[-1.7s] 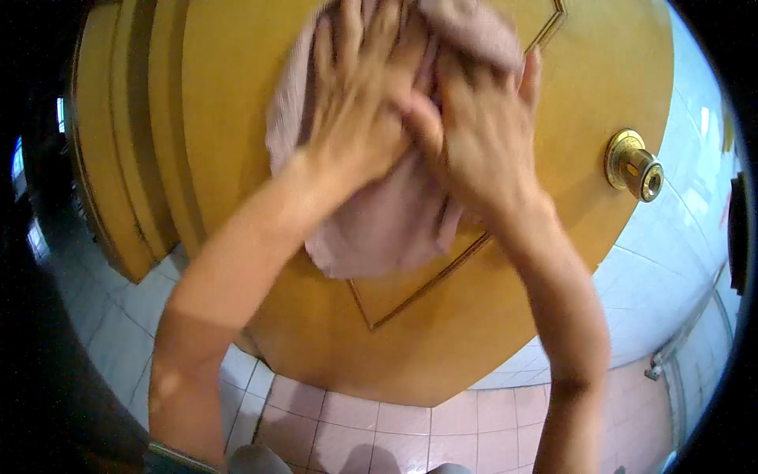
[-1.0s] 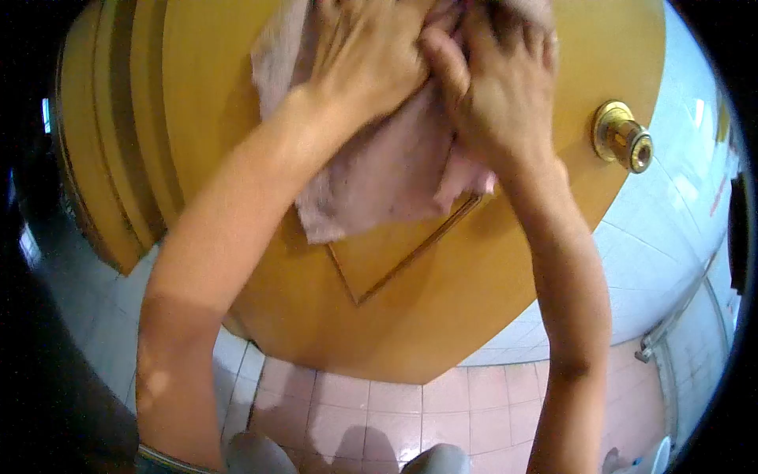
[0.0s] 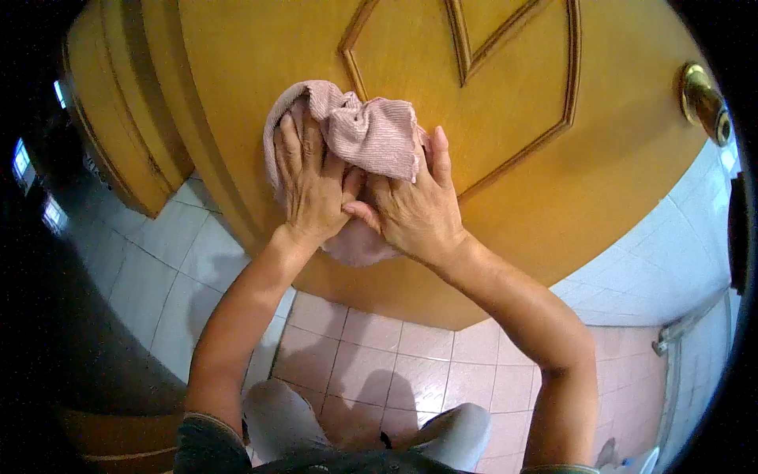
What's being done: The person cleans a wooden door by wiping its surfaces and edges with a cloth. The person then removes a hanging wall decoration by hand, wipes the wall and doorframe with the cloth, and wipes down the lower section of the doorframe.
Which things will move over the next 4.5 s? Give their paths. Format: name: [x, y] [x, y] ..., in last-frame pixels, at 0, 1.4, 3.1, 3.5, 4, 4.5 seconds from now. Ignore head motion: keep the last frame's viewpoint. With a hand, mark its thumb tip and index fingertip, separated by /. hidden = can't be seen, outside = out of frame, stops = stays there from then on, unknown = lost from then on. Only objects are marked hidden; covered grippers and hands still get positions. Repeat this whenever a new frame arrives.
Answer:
pink cloth: [349, 154] [397, 254] [480, 307] [482, 284] [448, 302] [425, 280]
left hand: [365, 159]/[346, 105] [401, 265]/[403, 237] [500, 326]/[513, 316] [482, 304]/[507, 299] [437, 324]/[442, 321] [382, 252]/[402, 253]
right hand: [343, 204]/[355, 135] [413, 285]/[415, 252] [460, 326]/[479, 314] [466, 313]/[482, 289] [473, 293]/[460, 289] [457, 278]/[442, 279]

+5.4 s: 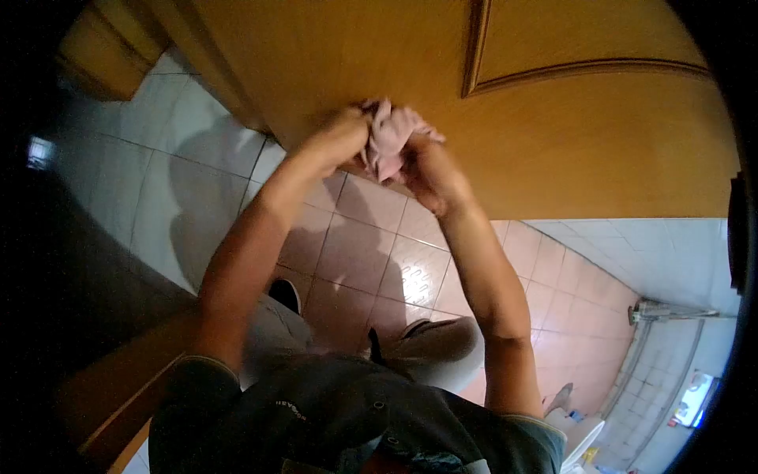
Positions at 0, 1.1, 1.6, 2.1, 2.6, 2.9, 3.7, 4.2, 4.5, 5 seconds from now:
pink cloth: [391, 136] [338, 108] [280, 83] outside hidden hidden [305, 147] [297, 155] [302, 155] [271, 82]
left hand: [381, 102]/[390, 127] [304, 87]/[313, 100] [309, 77]/[298, 72] unknown
right hand: [401, 124]/[384, 125] [351, 111]/[348, 116] [299, 110]/[296, 98] outside unknown

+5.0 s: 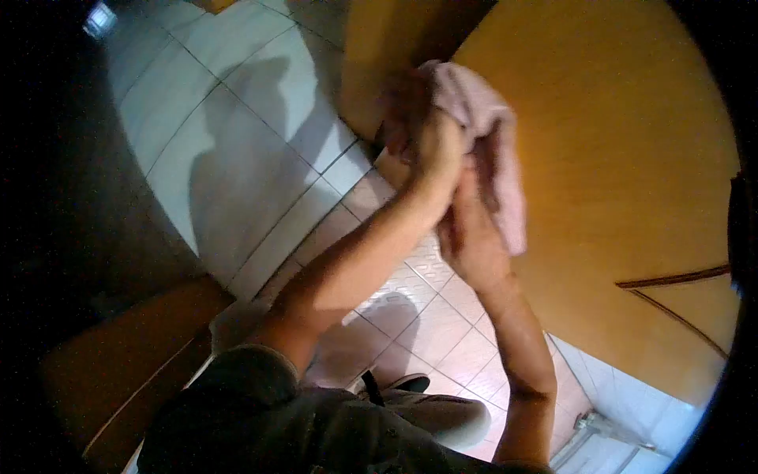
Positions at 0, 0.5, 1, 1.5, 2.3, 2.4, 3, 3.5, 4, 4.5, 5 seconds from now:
pink cloth: [474, 124] [398, 169] [407, 193] [465, 247] [430, 219] [445, 236] [490, 292] [489, 286] [447, 203] [540, 307] [522, 239]
left hand: [438, 81]/[464, 91] [372, 149]/[378, 153] [382, 145]/[395, 151] [441, 219]/[453, 222] [398, 174]/[421, 190] [416, 192]/[435, 208] [488, 266]/[491, 275] [483, 253]/[497, 254] [423, 162]/[444, 160] [531, 273]/[540, 271] [523, 202]/[530, 207]
right hand: [447, 203]/[466, 152] [391, 183]/[379, 160] [417, 222]/[404, 202] [470, 283]/[471, 252] [429, 246]/[428, 220] [445, 257]/[445, 236] [489, 305]/[489, 297] [492, 300]/[490, 299] [457, 240]/[454, 225] [534, 329]/[534, 323] [505, 273]/[509, 257]

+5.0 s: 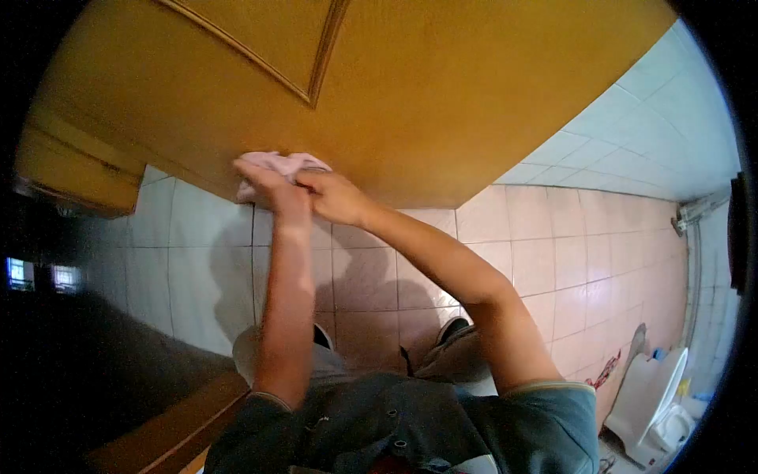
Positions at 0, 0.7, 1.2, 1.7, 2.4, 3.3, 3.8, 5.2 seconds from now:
pink cloth: [281, 167] [264, 145] [362, 135] [386, 121] [573, 71] [502, 160] [499, 159] [405, 187]
left hand: [236, 160]/[268, 148] [255, 154]/[239, 147] [396, 176]/[370, 129] [412, 147]/[410, 114] [567, 142]/[567, 61] [495, 203]/[490, 158] [499, 175]/[489, 142] [387, 178]/[392, 181]
right hand: [298, 194]/[294, 183] [297, 194]/[282, 171] [383, 172]/[380, 155] [387, 156]/[387, 115] [531, 71]/[551, 49] [485, 160]/[492, 157] [498, 164]/[504, 150] [409, 203]/[405, 195]

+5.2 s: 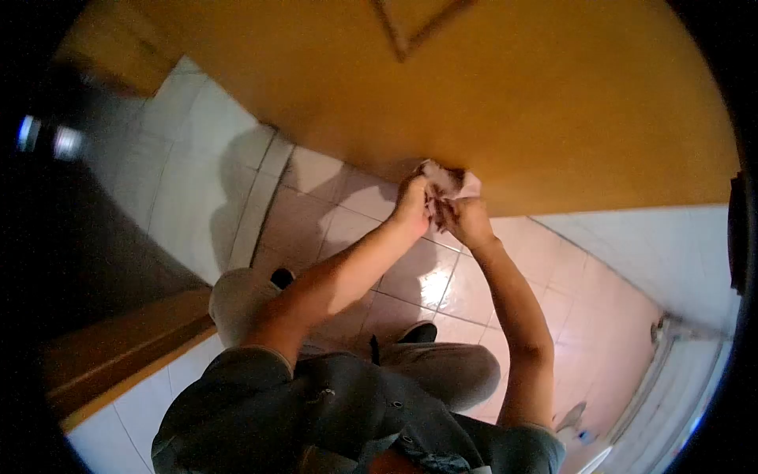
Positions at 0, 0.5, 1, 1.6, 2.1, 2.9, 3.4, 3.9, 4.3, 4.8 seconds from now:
pink cloth: [447, 186] [428, 190] [427, 192] [281, 258] hidden hidden hidden hidden hidden hidden
left hand: [433, 169]/[437, 174] [407, 152]/[416, 155] [395, 167]/[413, 144] [222, 245]/[225, 222] unknown
right hand: [442, 203]/[442, 193] [434, 181]/[424, 171] [447, 175]/[434, 144] [288, 219]/[271, 214] unknown

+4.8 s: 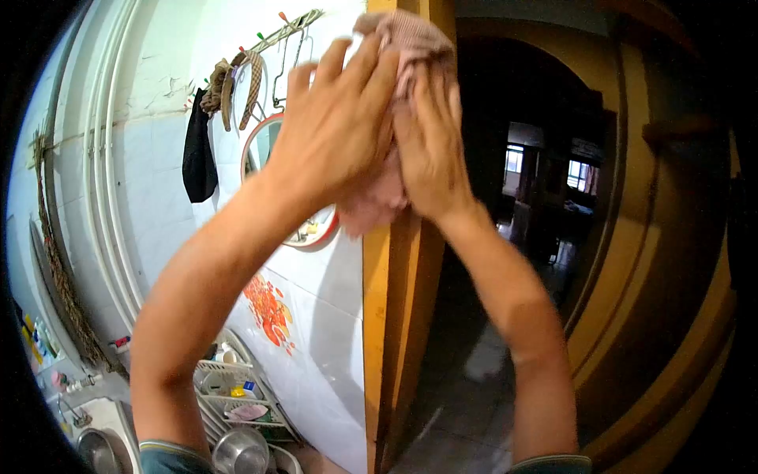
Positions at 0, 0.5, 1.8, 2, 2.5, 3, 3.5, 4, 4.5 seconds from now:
pink cloth: [397, 113] [402, 106] [403, 82] [408, 75] [402, 62] [400, 73] [383, 97] [431, 209] [430, 226]
left hand: [386, 107]/[390, 50] [415, 34]/outside [433, 7]/outside [434, 1]/outside outside [436, 11]/outside [418, 28]/[427, 10] [435, 223]/[431, 190] [429, 246]/[426, 211]
right hand: [395, 110]/[418, 58] [436, 32]/[430, 3] [443, 27]/outside [454, 22]/outside [465, 12]/outside [459, 30]/[467, 14] [446, 51]/[453, 30] [420, 233]/[432, 187] [421, 242]/[430, 200]

